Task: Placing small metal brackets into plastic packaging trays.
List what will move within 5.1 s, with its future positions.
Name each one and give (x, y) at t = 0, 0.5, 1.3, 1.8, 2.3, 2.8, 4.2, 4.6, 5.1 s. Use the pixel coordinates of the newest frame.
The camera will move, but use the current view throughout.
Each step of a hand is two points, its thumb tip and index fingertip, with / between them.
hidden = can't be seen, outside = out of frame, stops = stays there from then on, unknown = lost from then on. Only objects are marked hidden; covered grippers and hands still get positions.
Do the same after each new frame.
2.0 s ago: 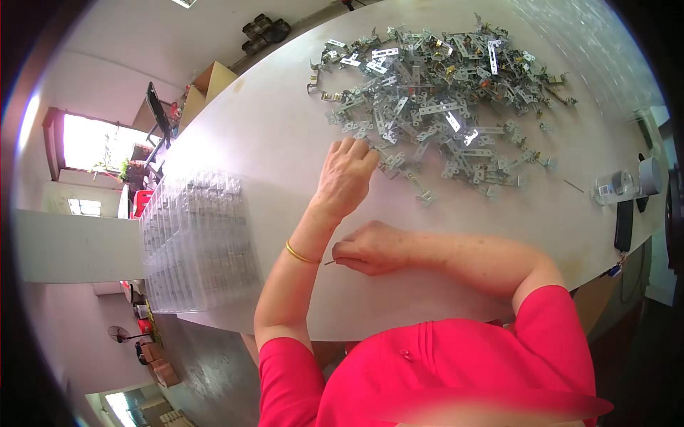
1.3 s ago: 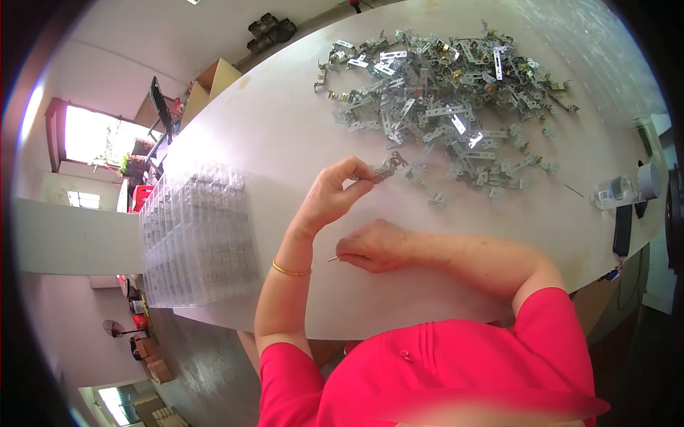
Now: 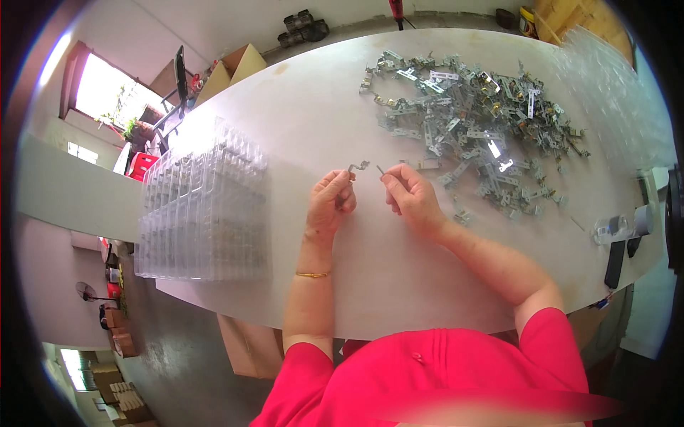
thin metal pin tool: (382, 171) (369, 170) (369, 173) (382, 165) (372, 175) (372, 174) (366, 181) (379, 166) (378, 173)
small metal bracket: (353, 169) (351, 171) (361, 181) (360, 177) (352, 175) (360, 179) (353, 188) (358, 180) (351, 181)
left hand: (342, 171)/(351, 177) (343, 173)/(349, 180) (358, 182)/(357, 189) (355, 182)/(358, 189) (341, 176)/(349, 183) (351, 181)/(355, 188) (352, 180)/(356, 189) (334, 174)/(357, 184) (338, 175)/(348, 167)

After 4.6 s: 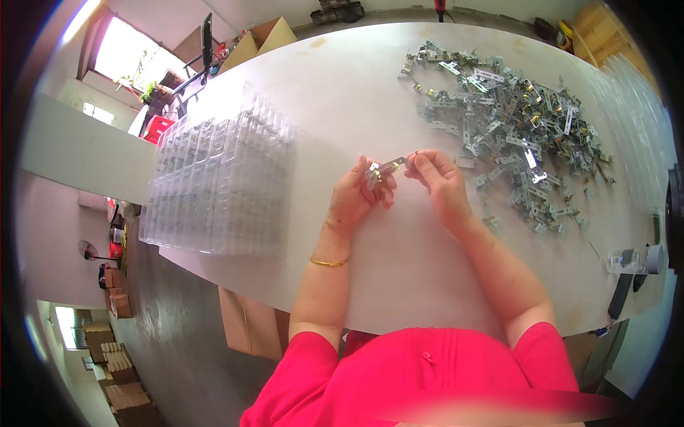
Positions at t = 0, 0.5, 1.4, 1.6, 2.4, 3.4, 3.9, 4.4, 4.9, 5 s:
thin metal pin tool: (413, 156) (409, 163) (396, 167) (396, 165) (396, 167) (397, 165) (396, 164) (401, 170) (407, 156) (408, 156)
small metal bracket: (388, 167) (381, 167) (384, 165) (383, 165) (391, 176) (380, 169) (390, 174) (397, 178) (395, 166) (397, 166)
left hand: (364, 158)/(387, 170) (368, 159)/(379, 152) (378, 162)/(385, 176) (377, 162)/(384, 174) (396, 173)/(396, 183) (372, 162)/(380, 176) (386, 169)/(388, 182) (395, 177)/(395, 189) (388, 172)/(396, 173) (392, 173)/(399, 174)
right hand: (418, 158)/(412, 159) (412, 163)/(406, 165) (401, 171)/(399, 173) (402, 172)/(401, 170) (403, 171)/(404, 171) (402, 171)/(404, 173) (405, 170)/(402, 171) (408, 172)/(401, 174) (410, 159)/(408, 160) (410, 160)/(409, 162)

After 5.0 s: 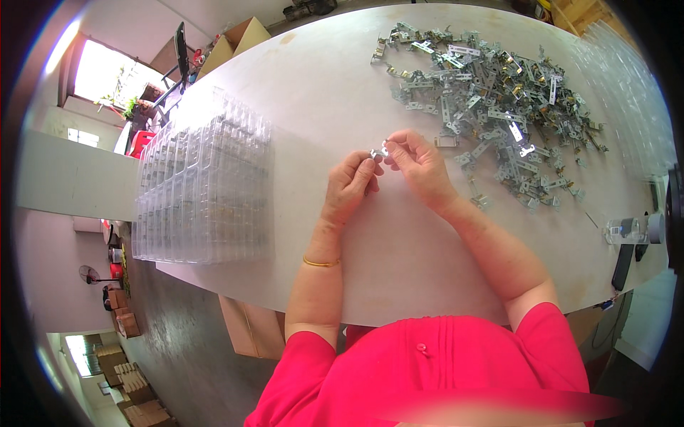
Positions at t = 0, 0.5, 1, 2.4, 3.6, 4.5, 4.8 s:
thin metal pin tool: (386, 142) (395, 134) (389, 133) (386, 146) (402, 131) (395, 133) (393, 133)
small metal bracket: (376, 154) (382, 152) (370, 140) (375, 143) (386, 153) (271, 114) (177, 131)
left hand: (371, 161)/(379, 161) (370, 161)/(381, 159) (367, 158)/(372, 151) (377, 159)/(372, 147) (389, 162)/(380, 156) (276, 117)/(280, 114) (182, 127)/(186, 127)
right hand: (389, 146)/(387, 147) (399, 138)/(396, 139) (395, 140)/(394, 136) (394, 155)/(394, 156) (407, 136)/(403, 138) (400, 140)/(397, 140) (398, 139)/(396, 140)

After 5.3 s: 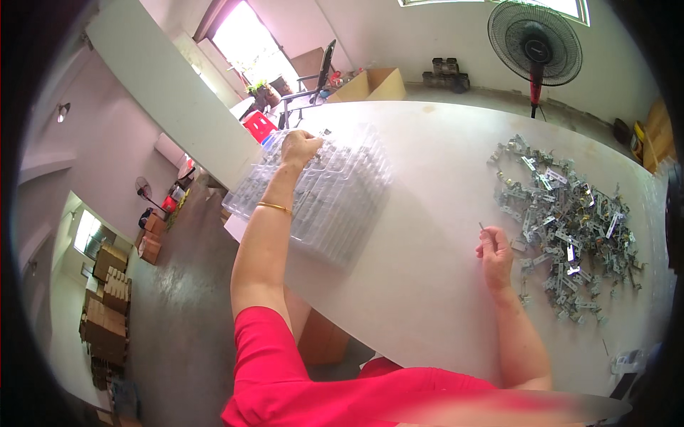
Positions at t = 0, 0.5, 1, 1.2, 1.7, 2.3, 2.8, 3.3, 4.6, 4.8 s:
thin metal pin tool: (482, 227) (480, 228) (479, 228) (479, 228) (478, 226) (424, 257) (418, 267) (420, 266) (462, 237) (467, 210)
small metal bracket: (322, 143) (334, 146) (337, 149) (336, 149) (335, 151) hidden hidden hidden hidden hidden
small metal bracket: (524, 289) (524, 289) (524, 289) (524, 289) (524, 289) (524, 289) (524, 289) (524, 288) (453, 208) (449, 210)
left hand: (321, 141)/(314, 144) (331, 147)/(323, 148) (330, 148)/(324, 147) (326, 146)/(323, 146) (422, 174)/(415, 171) (504, 280)/(501, 275) (515, 268)/(520, 265) (513, 279)/(517, 281) (448, 220)/(454, 210) (448, 222)/(451, 210)
right hand: (483, 233)/(482, 234) (482, 234)/(481, 235) (481, 235)/(480, 236) (482, 234)/(480, 235) (480, 233)/(479, 234) (440, 275)/(443, 256) (422, 280)/(426, 277) (425, 283)/(436, 275) (466, 246)/(462, 247) (471, 218)/(469, 221)

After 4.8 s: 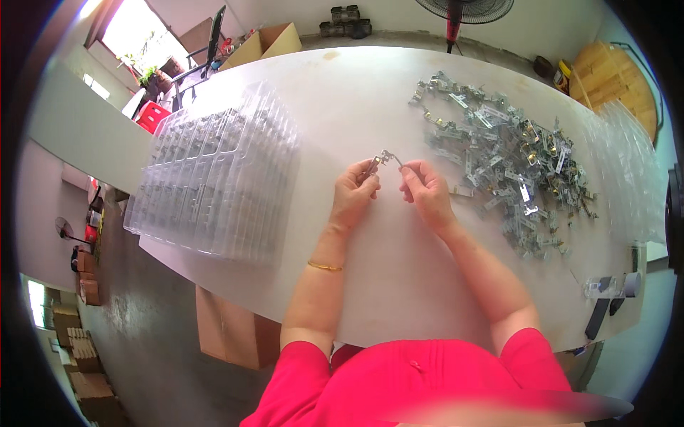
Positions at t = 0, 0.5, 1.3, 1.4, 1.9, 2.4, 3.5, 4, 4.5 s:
thin metal pin tool: (399, 161) (396, 166) (395, 166) (396, 167) (407, 158) (395, 165) (391, 163) (402, 165) (388, 171)
small metal bracket: (376, 163) (379, 166) (384, 172) (386, 174) (376, 164) (376, 166) (386, 173) (396, 182) (383, 181)
left hand: (377, 177)/(377, 163) (376, 180)/(375, 164) (376, 186)/(383, 168) (378, 187)/(386, 169) (372, 179)/(372, 165) (373, 180)/(373, 165) (377, 188)/(385, 170) (385, 196)/(394, 180) (380, 190)/(384, 177)

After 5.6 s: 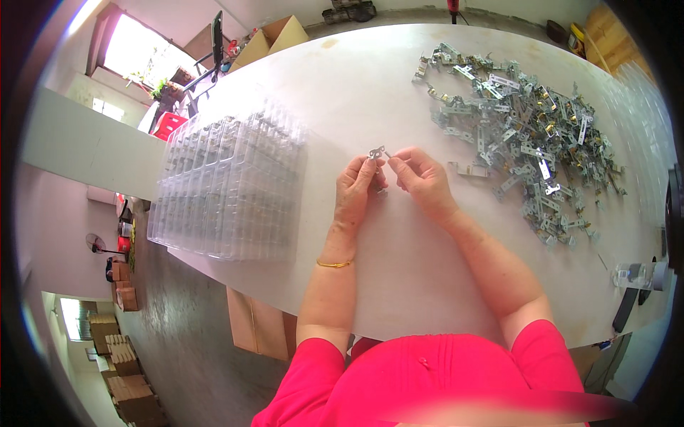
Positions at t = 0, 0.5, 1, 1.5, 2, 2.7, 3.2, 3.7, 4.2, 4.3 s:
thin metal pin tool: (388, 155) (389, 159) (388, 157) (403, 144) (389, 156) (390, 157) (389, 159) (395, 164) (396, 150) (396, 150)
small metal bracket: (377, 163) (380, 161) (382, 166) (389, 167) (375, 161) (384, 166) (390, 169) (396, 177) (385, 160) (386, 160)
left hand: (369, 159)/(382, 163) (374, 160)/(382, 165) (384, 166)/(382, 168) (387, 166)/(390, 170) (367, 159)/(378, 165) (382, 165)/(385, 169) (385, 169)/(386, 173) (394, 177)/(395, 183) (378, 165)/(379, 168) (380, 165)/(379, 168)
right hand: (394, 161)/(393, 164) (392, 164)/(393, 166) (395, 164)/(397, 160) (405, 151)/(405, 152) (396, 160)/(397, 164) (400, 160)/(398, 162) (407, 165)/(393, 162) (399, 163)/(397, 170) (398, 152)/(397, 157) (398, 152)/(396, 156)

